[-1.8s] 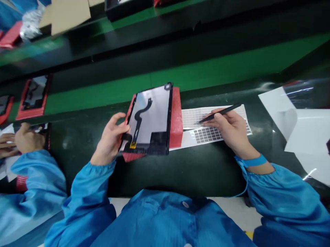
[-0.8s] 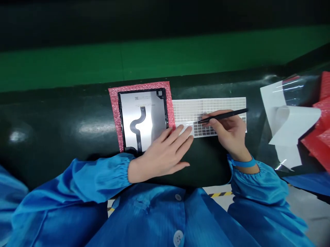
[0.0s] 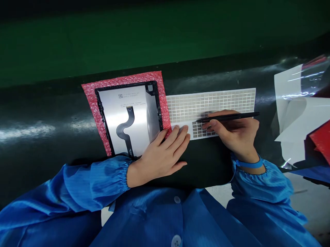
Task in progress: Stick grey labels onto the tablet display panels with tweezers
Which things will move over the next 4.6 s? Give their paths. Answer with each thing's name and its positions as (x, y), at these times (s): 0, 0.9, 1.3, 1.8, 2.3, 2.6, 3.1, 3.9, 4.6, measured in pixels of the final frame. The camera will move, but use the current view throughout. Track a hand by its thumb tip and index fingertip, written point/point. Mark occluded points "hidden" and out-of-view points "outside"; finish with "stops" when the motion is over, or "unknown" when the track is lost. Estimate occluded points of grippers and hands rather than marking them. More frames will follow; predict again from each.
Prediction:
black tweezers: (228, 117) (186, 104) (186, 107) (187, 107) (187, 106) (211, 96) (212, 100) (226, 102) (203, 107)
left hand: (187, 161)/(189, 134) (167, 148)/(163, 128) (163, 143)/(160, 122) (164, 142)/(160, 119) (165, 140)/(161, 117) (165, 140)/(161, 117) (169, 145)/(169, 120) (171, 156)/(171, 129) (174, 156)/(174, 126)
right hand: (208, 121)/(208, 115) (173, 107)/(172, 105) (171, 109)/(170, 109) (171, 109)/(170, 109) (171, 109)/(170, 108) (192, 100)/(189, 97) (193, 105)/(195, 99) (201, 109)/(203, 103) (184, 115)/(185, 108)

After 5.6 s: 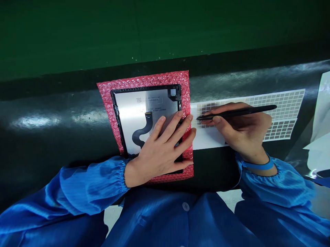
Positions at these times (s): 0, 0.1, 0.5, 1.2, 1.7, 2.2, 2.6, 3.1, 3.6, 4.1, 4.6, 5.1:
black tweezers: (237, 113) (237, 112) (236, 112) (238, 109) (188, 112) (146, 107) (144, 107) (144, 106) (144, 103) (228, 108) (242, 111) (239, 114)
tablet display panel on red bubble wrap: (148, 128) (148, 128) (148, 128) (148, 128) (148, 128) (148, 128) (148, 128) (148, 128) (148, 128) (148, 128) (153, 138) (130, 107)
small grey label: hidden hidden hidden (196, 120) (153, 121) (131, 118) (130, 119) (130, 118) (128, 117) (125, 121) (123, 124) hidden
right hand: (210, 118)/(212, 111) (210, 118)/(211, 111) (210, 118)/(212, 111) (213, 113)/(214, 111) (167, 114)/(170, 109) (131, 112)/(132, 110) (131, 112)/(131, 110) (131, 111)/(130, 110) (129, 109)/(129, 107) (199, 105)/(204, 102) (221, 112)/(223, 109) (224, 116)/(222, 110)

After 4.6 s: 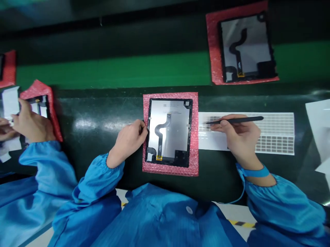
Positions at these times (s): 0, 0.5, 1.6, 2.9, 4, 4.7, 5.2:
black tweezers: (235, 121) (233, 123) (241, 125) (256, 124) (226, 137) (225, 122) (218, 121)
tablet display panel on red bubble wrap: (169, 132) (158, 109) (125, 52) (125, 52) (125, 52) (125, 52) hidden
tablet display panel on red bubble wrap: (246, 48) (246, 48) (212, 54) (171, 134) (170, 128) stops
small grey label: hidden hidden hidden hidden (199, 142) (197, 131) (191, 129)
left hand: (145, 128)/(143, 130) (141, 99)/(128, 91) (190, 59)/(186, 47) (153, 142)/(139, 137) (194, 174)/(198, 153) (197, 173)/(201, 152) (191, 155)/(192, 136)
right hand: (220, 120)/(222, 119) (221, 122)/(222, 121) (232, 123)/(229, 119) (242, 120)/(242, 119) (211, 138)/(212, 135) (211, 124)/(213, 123) (204, 126)/(207, 121)

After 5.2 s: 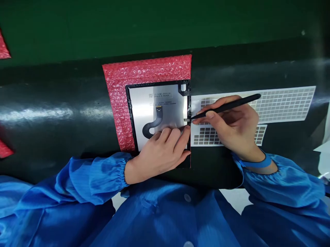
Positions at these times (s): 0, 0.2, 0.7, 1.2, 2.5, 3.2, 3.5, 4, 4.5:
black tweezers: (226, 107) (226, 107) (227, 107) (227, 106) (242, 110) (250, 104) (220, 97) (155, 99) (153, 98)
small grey label: hidden hidden hidden hidden hidden (203, 114) (174, 114) (133, 115) (133, 116)
left hand: (186, 149)/(188, 126) (186, 149)/(188, 126) (188, 149)/(188, 124) (189, 148)/(188, 121) (194, 146)/(196, 122) (196, 145)/(198, 120) (189, 163)/(191, 130) (155, 141)/(164, 125) (154, 140)/(163, 125)
right hand: (204, 115)/(210, 108) (203, 115)/(210, 108) (203, 114)/(208, 108) (203, 114)/(210, 106) (215, 118)/(222, 107) (225, 109)/(231, 103) (197, 103)/(201, 97) (142, 103)/(147, 100) (143, 103)/(144, 101)

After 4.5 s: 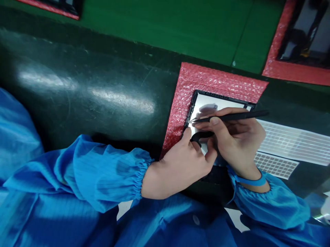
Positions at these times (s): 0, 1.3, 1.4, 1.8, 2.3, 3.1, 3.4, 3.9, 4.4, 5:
black tweezers: (230, 117) (259, 118) (269, 120) (303, 143) (294, 139) (297, 141) (301, 143) (305, 145) (317, 151) (278, 170)
tablet display panel on red bubble wrap: (218, 134) (218, 134) (218, 134) (220, 148) (214, 114) hidden hidden hidden hidden hidden
tablet display panel on red bubble wrap: (306, 34) (306, 34) (306, 34) (306, 34) (306, 34) (276, 40) (255, 44) (197, 132) (198, 129) (198, 129)
small grey label: (190, 123) hidden hidden (198, 124) hidden hidden hidden hidden hidden hidden
left hand: (201, 152)/(209, 139) (198, 143)/(186, 134) (192, 136)/(178, 130) (190, 133)/(183, 132) unknown
right hand: (211, 116)/(213, 115) (241, 115)/(243, 112) (249, 117)/(253, 113) (283, 136)/(287, 135) (278, 135)/(275, 130) (286, 138)/(278, 131) (286, 139)/(282, 133) (289, 140)/(286, 136) (301, 143)/(297, 139) (257, 165)/(259, 159)

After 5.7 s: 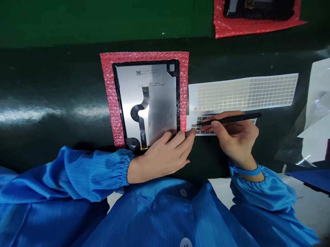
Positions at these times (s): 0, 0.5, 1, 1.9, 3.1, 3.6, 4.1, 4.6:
black tweezers: (229, 119) (220, 89) (212, 79) (211, 81) (245, 82) (235, 98) (235, 96) (233, 95)
small grey label: (194, 126) (183, 107) (177, 101) (177, 101) hidden hidden hidden hidden
left hand: (189, 158)/(194, 138) (190, 153)/(190, 133) (180, 131)/(179, 109) (181, 131)/(179, 109) (183, 128)/(178, 102) (195, 144)/(195, 115) stops
right hand: (211, 122)/(214, 118) (202, 95)/(210, 89) (194, 90)/(202, 82) (193, 93)/(201, 81) (216, 94)/(227, 83) (210, 109)/(220, 95) (211, 108)/(219, 95) (211, 105)/(218, 94)

